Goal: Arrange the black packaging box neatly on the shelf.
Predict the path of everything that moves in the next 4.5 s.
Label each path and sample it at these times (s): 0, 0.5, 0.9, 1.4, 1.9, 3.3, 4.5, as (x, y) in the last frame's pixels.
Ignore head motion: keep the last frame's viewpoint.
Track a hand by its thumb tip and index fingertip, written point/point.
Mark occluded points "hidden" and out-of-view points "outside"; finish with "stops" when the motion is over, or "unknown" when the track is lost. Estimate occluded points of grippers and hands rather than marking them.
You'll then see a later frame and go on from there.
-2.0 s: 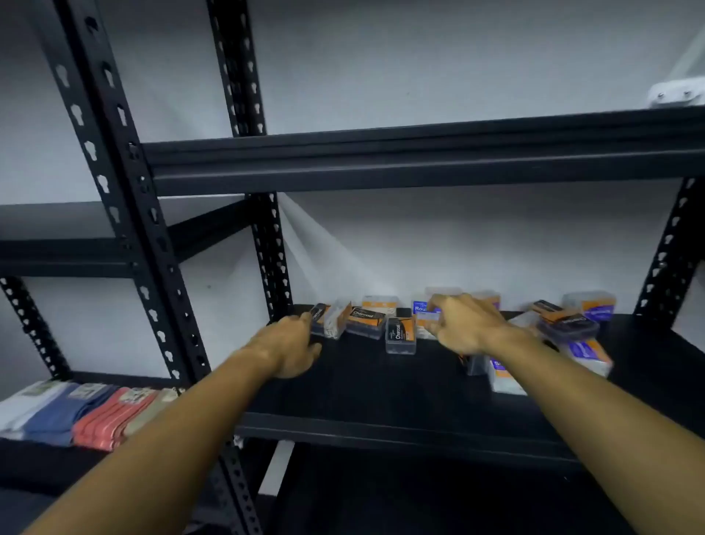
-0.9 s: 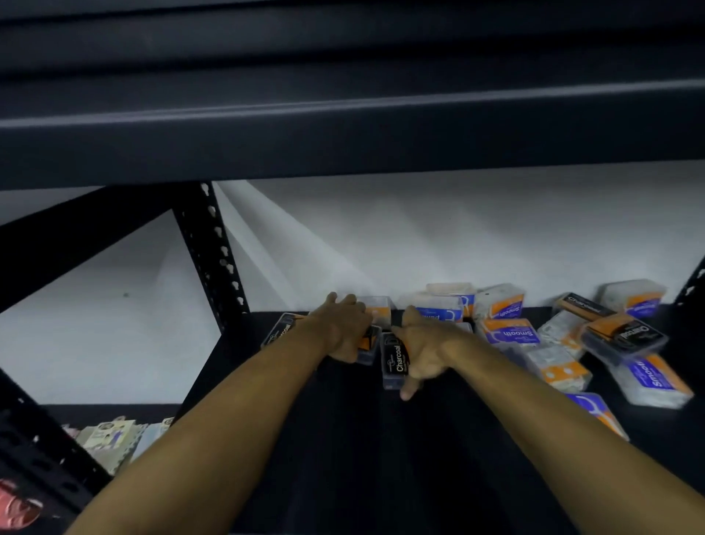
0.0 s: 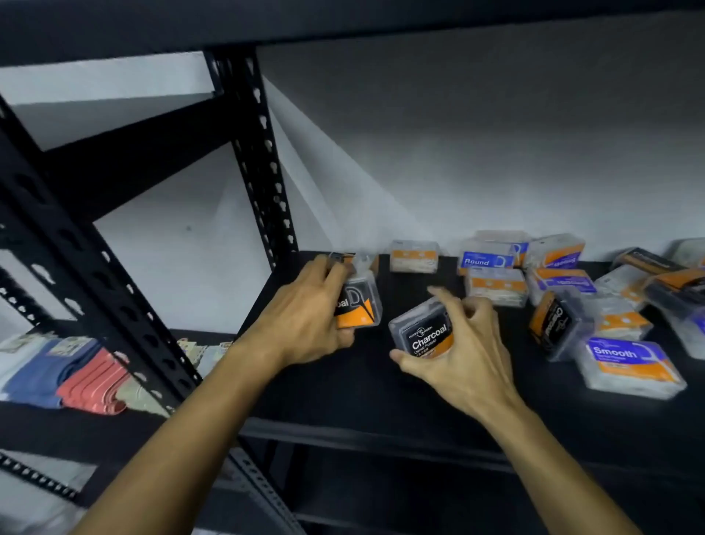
black Charcoal floss box: (354, 302) (310, 355) (309, 359) (310, 359) (304, 354) stops
black Charcoal floss box: (424, 330) (375, 357) (372, 363) (367, 361) (376, 366) stops
black Charcoal floss box: (339, 260) (339, 260) (339, 260) (339, 260) (339, 260) (342, 270) (330, 310)
blue Round floss box: (365, 263) (365, 263) (365, 263) (365, 263) (365, 263) (406, 271) (462, 321)
left hand: (354, 329)/(354, 262) (313, 365)/(327, 313) (311, 361)/(327, 314) (309, 362)/(328, 315) (309, 278)/(308, 259) (359, 281)/(333, 266) (330, 309)/(340, 289)
right hand: (391, 359)/(431, 281) (352, 379)/(388, 328) (359, 377)/(376, 332) (354, 375)/(377, 323) (364, 281)/(384, 260) (414, 263)/(413, 267) (474, 330)/(464, 299)

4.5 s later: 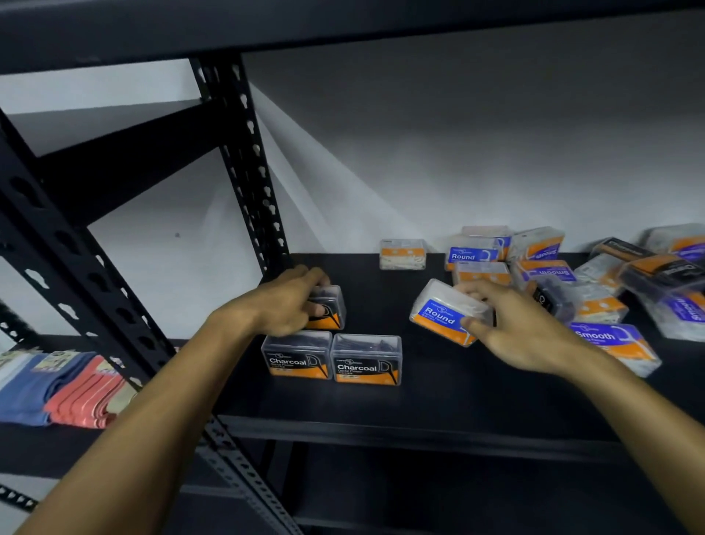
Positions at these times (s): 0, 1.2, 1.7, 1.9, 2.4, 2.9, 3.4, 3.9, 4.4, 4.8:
black Charcoal floss box: (322, 308) (325, 316) (322, 317) (323, 317) (337, 315) stops
blue Round floss box: (449, 312) (470, 361) (475, 361) stops
black Charcoal floss box: (550, 298) (550, 298) (550, 298) (550, 298) (550, 298) (550, 298) (557, 328) (495, 267) (454, 261) (388, 304)
white and purple Smooth floss box: (615, 346) (615, 346) (615, 346) (615, 346) (615, 346) (615, 346) (601, 347) (595, 346) (609, 327) (602, 334)
left hand: (321, 307)/(331, 288) (322, 316)/(333, 300) (317, 320)/(330, 305) (317, 321)/(330, 305) (333, 292)/(330, 276) (524, 287)/(550, 252) (548, 315)/(595, 305) (494, 274)/(494, 240) (455, 265)/(446, 246) (387, 311)/(394, 283)
right hand: (461, 320)/(450, 291) (485, 361)/(457, 324) (491, 360)/(463, 324) (490, 362)/(463, 324) (491, 366)/(467, 314) (635, 305)/(619, 283) (626, 353)/(608, 298) (607, 364)/(584, 303) (606, 362)/(613, 301) (602, 349)/(592, 293)

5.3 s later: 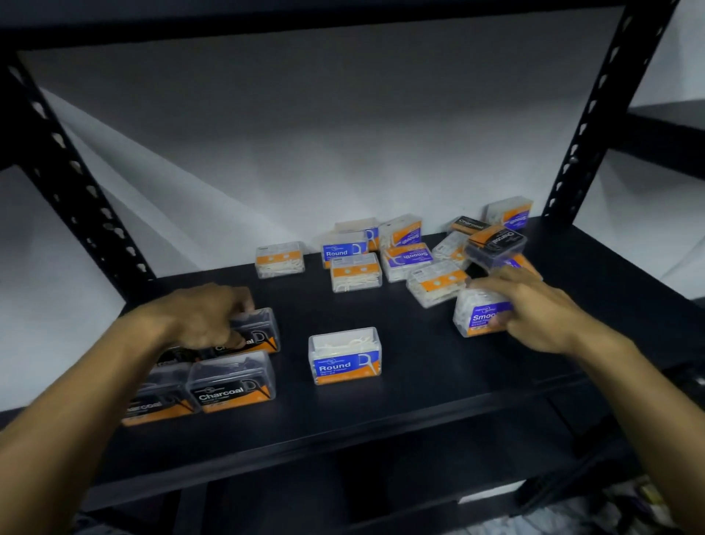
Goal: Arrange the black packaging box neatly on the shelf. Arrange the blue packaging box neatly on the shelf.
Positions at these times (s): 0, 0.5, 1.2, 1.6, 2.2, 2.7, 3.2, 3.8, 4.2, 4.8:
white and purple Smooth floss box: (485, 311) (495, 326) (502, 325) (489, 297) stops
blue Round floss box: (280, 259) (280, 259) (280, 259) (280, 259) (288, 261) (286, 256) (269, 252) (261, 245) (279, 254) (332, 288)
blue Round floss box: (356, 272) (356, 272) (356, 272) (356, 272) (354, 273) (348, 276) (348, 274) (354, 258) (375, 254) (418, 320)
left hand: (243, 344)/(251, 316) (243, 345)/(250, 317) (240, 345)/(253, 316) (272, 287)/(272, 271) (279, 278)/(279, 245) (277, 273)/(282, 247) (263, 243)/(262, 235) (242, 227)/(260, 236) (261, 226)/(276, 244) (332, 281)/(332, 258)
right hand: (498, 318)/(467, 276) (507, 335)/(474, 297) (511, 336)/(481, 288) (469, 317)/(458, 260) (364, 277)/(354, 251) (345, 294)/(341, 253) (357, 281)/(338, 252) (355, 243)/(349, 222) (368, 232)/(362, 228) (413, 317)/(397, 294)

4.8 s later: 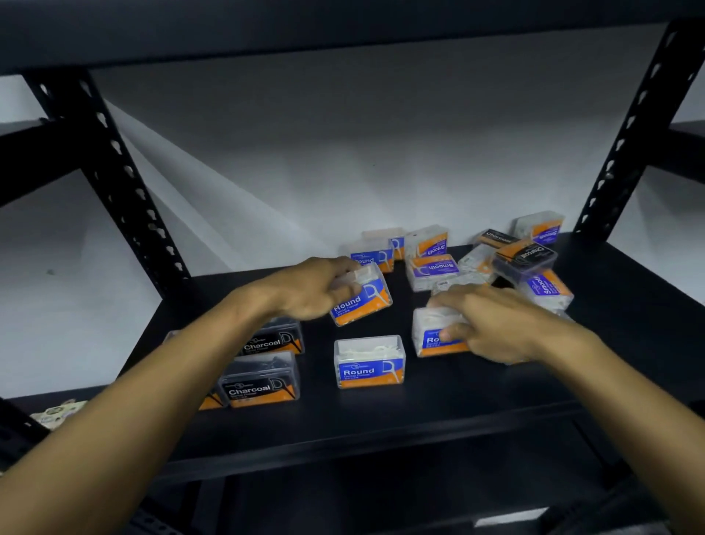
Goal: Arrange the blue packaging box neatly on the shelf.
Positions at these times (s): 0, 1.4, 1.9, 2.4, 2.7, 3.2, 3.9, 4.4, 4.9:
blue Round floss box: (359, 295) (363, 323) stops
blue Round floss box: (443, 331) (439, 348) stops
blue Round floss box: (371, 257) (371, 257) (378, 256) (352, 244) (330, 238) (331, 244) (340, 256) (352, 272) (355, 281)
blue Round floss box: (384, 242) (384, 242) (384, 242) (384, 242) (379, 242) (375, 250) (409, 231) (419, 290) (420, 310)
left hand: (360, 288)/(360, 266) (378, 302)/(377, 282) (372, 258)/(365, 228) (352, 257)/(339, 229) (329, 249)/(312, 230) (327, 235)/(318, 228) (334, 246)/(325, 232) (350, 263)/(336, 248) (354, 278)/(348, 262)
right hand: (439, 327)/(423, 304) (428, 351)/(409, 291) (438, 254)/(433, 232) (406, 230)/(404, 216) (385, 245)/(380, 224) (384, 255)/(369, 225) (413, 231)/(410, 199) (421, 287)/(407, 265) (418, 311)/(404, 284)

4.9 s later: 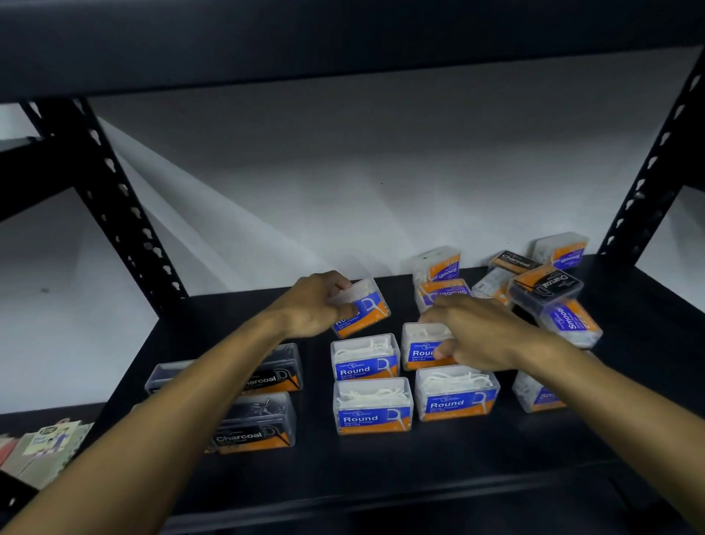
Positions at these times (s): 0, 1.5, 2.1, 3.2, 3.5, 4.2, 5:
blue Round floss box: (359, 308) (358, 330) stops
black Charcoal floss box: (545, 288) (545, 288) (547, 276) (500, 224) (470, 223) (451, 234) (321, 239)
black Charcoal floss box: (514, 263) (514, 263) (514, 263) (514, 263) (515, 262) (508, 263) (426, 237)
left hand: (358, 307)/(352, 289) (387, 275)/(373, 276) (453, 257)/(444, 241) (488, 220)/(481, 223) (469, 209)/(457, 215) (453, 213)/(443, 226) (317, 224)/(311, 224)
right hand: (427, 348)/(412, 316) (440, 320)/(429, 294) (540, 290)/(531, 264) (556, 235)/(558, 209) (520, 254)/(521, 254) (491, 268)/(517, 240) (431, 234)/(422, 207)

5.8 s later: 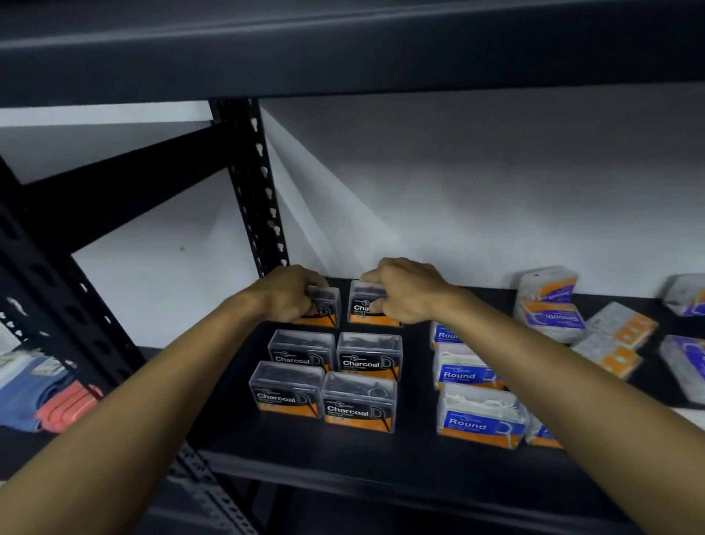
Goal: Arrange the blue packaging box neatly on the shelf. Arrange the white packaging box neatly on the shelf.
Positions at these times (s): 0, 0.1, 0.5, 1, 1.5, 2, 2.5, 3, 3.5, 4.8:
black Charcoal floss box: (373, 303) (370, 310) (365, 315) (365, 317) (365, 317) (372, 317) stops
blue Round floss box: (607, 356) (607, 356) (607, 356) (607, 356) (607, 356) (607, 356) (607, 356) (607, 356) (615, 367) (617, 297)
white and purple Smooth floss box: (686, 364) (686, 364) (686, 364) (686, 364) (686, 364) (686, 364) (686, 364) (697, 371) outside outside
left hand: (312, 308)/(329, 303) (311, 313)/(328, 308) (312, 316)/(326, 312) (314, 317)/(332, 305) (317, 320)/(328, 294) (356, 268)/(349, 253) (501, 259)/(499, 248) (636, 327)/(608, 309) (649, 377)/(610, 323) (630, 293)/(611, 290)
right hand: (371, 302)/(361, 284) (368, 309)/(358, 287) (357, 316)/(348, 298) (357, 322)/(347, 294) (357, 325)/(348, 288) (377, 290)/(376, 262) (591, 276)/(586, 259) outside/(694, 328) outside outside

